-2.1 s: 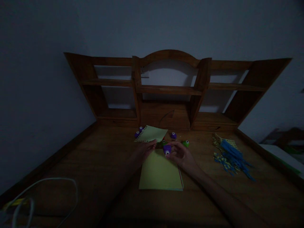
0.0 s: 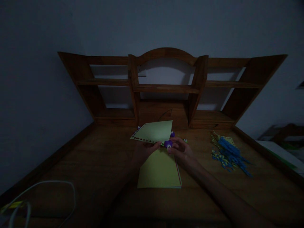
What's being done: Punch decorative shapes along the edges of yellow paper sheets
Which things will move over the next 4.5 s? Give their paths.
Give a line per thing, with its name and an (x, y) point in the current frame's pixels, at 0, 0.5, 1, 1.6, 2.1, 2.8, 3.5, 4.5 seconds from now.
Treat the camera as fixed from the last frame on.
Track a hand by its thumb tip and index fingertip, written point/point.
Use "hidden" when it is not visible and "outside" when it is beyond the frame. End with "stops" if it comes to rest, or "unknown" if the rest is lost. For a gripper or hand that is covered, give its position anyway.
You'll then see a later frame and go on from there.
right hand: (168, 151)/(170, 142) (169, 149)/(170, 143) (168, 149)/(168, 145) (168, 147)/(167, 147) (167, 149)/(168, 149) (167, 150)/(166, 149) (170, 146)/(168, 146) (169, 147)/(168, 146)

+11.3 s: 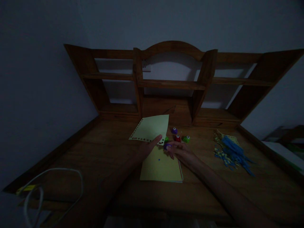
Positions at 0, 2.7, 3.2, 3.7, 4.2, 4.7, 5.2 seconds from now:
yellow paper sheet with punched edges: (152, 129) (144, 130) (145, 128) (146, 126) (147, 124) (148, 123) (154, 123)
green craft punch: (166, 139) (166, 139) (166, 139) (166, 139) (166, 139) (170, 127) (180, 136)
left hand: (161, 136)/(160, 140) (155, 132)/(154, 134) unknown
right hand: (168, 149)/(166, 147) (162, 166)/(158, 161) (163, 158)/(159, 157) (177, 141)/(172, 137) (166, 136)/(167, 137) (170, 129)/(170, 127) (178, 140)/(179, 134)

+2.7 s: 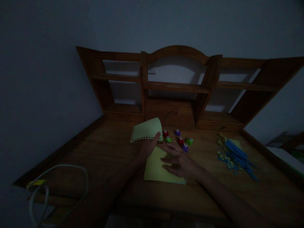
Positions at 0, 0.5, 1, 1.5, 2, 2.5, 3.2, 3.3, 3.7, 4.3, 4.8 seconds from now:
yellow paper sheet with punched edges: (148, 130) (149, 129) (150, 127) (151, 125) (153, 124) (159, 124) (160, 118) (163, 120) stops
green craft punch: (169, 139) (169, 139) (169, 139) (169, 139) (174, 129) (183, 138) (178, 140) (178, 141) (176, 144) stops
right hand: (166, 166)/(161, 161) (167, 159)/(163, 158) (180, 142)/(176, 139) (169, 138)/(170, 139) (174, 131)/(174, 129) (181, 142)/(182, 135) (178, 146)/(178, 137) (177, 147)/(178, 138) (175, 150)/(176, 140) stops

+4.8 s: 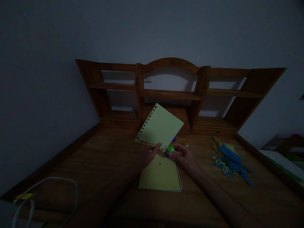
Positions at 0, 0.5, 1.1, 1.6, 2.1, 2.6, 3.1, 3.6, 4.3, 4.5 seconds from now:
yellow paper sheet with punched edges: (159, 127) (161, 128) (166, 130) (166, 132) (167, 132) (167, 134) (165, 132) (163, 127) (167, 132) (168, 132)
left hand: (160, 144)/(159, 156) (161, 145)/(159, 157) (163, 147)/(160, 159) (164, 148)/(159, 160) (164, 148)/(159, 160) (164, 151)/(162, 158) (164, 150)/(161, 157) (163, 147)/(159, 156) (165, 150)/(160, 159) (165, 150)/(159, 160)
right hand: (170, 155)/(171, 147) (170, 156)/(171, 147) (169, 157)/(171, 151) (171, 155)/(169, 153) (170, 155)/(169, 154) (170, 157)/(170, 154) (169, 158)/(170, 156) (168, 159)/(169, 153) (171, 153)/(173, 155) (171, 153)/(173, 155)

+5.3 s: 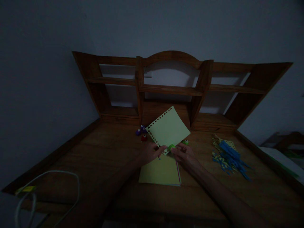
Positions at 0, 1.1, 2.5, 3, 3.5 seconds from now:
yellow paper sheet with punched edges: (169, 129) (150, 119) (148, 121) stops
green craft punch: (171, 148) (177, 143) (186, 139) stops
left hand: (165, 147)/(160, 155) (155, 134)/(156, 140) (153, 135)/(154, 140) stops
right hand: (172, 149)/(172, 149) (177, 143)/(175, 141) (190, 134)/(185, 139) stops

